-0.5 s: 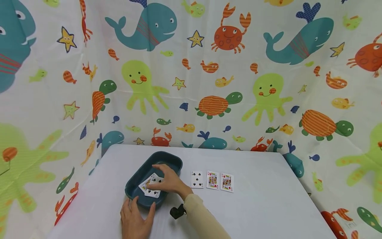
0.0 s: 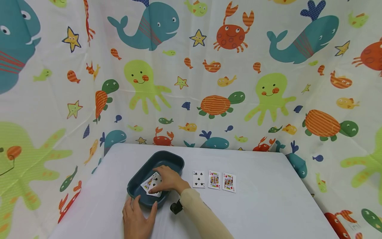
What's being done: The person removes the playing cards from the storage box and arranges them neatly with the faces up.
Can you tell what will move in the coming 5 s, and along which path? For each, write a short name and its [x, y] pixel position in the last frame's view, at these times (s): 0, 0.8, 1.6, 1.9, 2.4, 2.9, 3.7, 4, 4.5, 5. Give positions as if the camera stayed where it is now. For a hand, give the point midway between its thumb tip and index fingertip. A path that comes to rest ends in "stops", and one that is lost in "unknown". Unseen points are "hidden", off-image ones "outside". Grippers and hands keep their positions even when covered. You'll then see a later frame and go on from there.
nine of spades playing card: [155, 185] [153, 186] [153, 184] [153, 181] [160, 174] [177, 171] [218, 173] [228, 175] [239, 178] [242, 182]
right hand: [147, 182] [149, 187] [149, 185] [148, 182] [154, 175] [172, 172] [214, 173] [224, 177] [236, 180] [239, 184]

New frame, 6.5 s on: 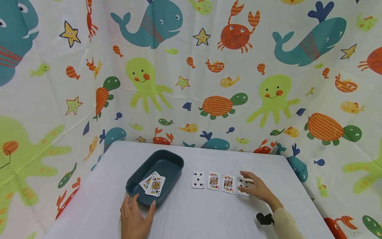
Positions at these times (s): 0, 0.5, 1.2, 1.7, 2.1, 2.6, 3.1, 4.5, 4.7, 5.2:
right hand: [236, 181] [222, 179] [197, 173] [177, 171] [162, 172] [150, 176] [147, 181] [149, 187] stops

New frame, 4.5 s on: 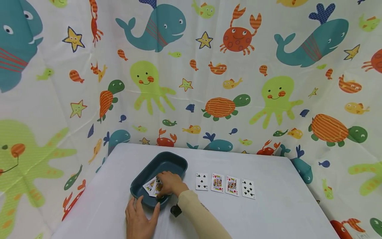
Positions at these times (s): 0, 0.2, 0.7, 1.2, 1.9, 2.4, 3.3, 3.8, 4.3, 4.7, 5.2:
queen of spades playing card: [158, 187] [158, 186] [157, 185] [158, 180] [168, 175] [184, 181] [199, 197] [201, 201] stops
right hand: [152, 189] [153, 188] [152, 187] [152, 181] [162, 177] [179, 181] [195, 199] [197, 204] [197, 206] [197, 207] [196, 198]

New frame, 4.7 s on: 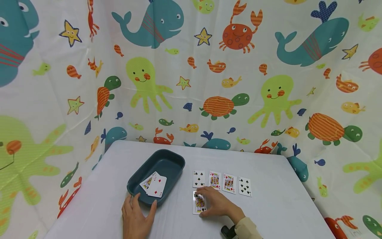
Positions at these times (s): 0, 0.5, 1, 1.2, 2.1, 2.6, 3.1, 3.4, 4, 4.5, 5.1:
right hand: [194, 205] [194, 197] [194, 189] [191, 185] [163, 175] [150, 177] [147, 182] [148, 186] stops

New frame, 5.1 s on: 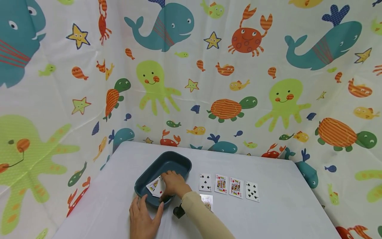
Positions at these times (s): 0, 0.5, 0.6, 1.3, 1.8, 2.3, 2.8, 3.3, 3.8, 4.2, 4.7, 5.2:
two of diamonds playing card: [160, 188] [160, 187] [160, 186] [165, 178] [175, 179] [195, 185] [211, 194] [217, 196] [223, 205] [225, 211] stops
right hand: [156, 189] [156, 187] [156, 186] [159, 180] [169, 180] [190, 185] [206, 192] [212, 197] [217, 207] [219, 214] [219, 215] [214, 198]

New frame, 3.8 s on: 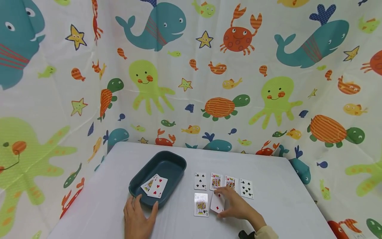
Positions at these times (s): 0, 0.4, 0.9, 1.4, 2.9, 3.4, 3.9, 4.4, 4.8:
right hand: [212, 206] [214, 213] [214, 214] [209, 197] [173, 175] [161, 176] [152, 180] [149, 186] [150, 190]

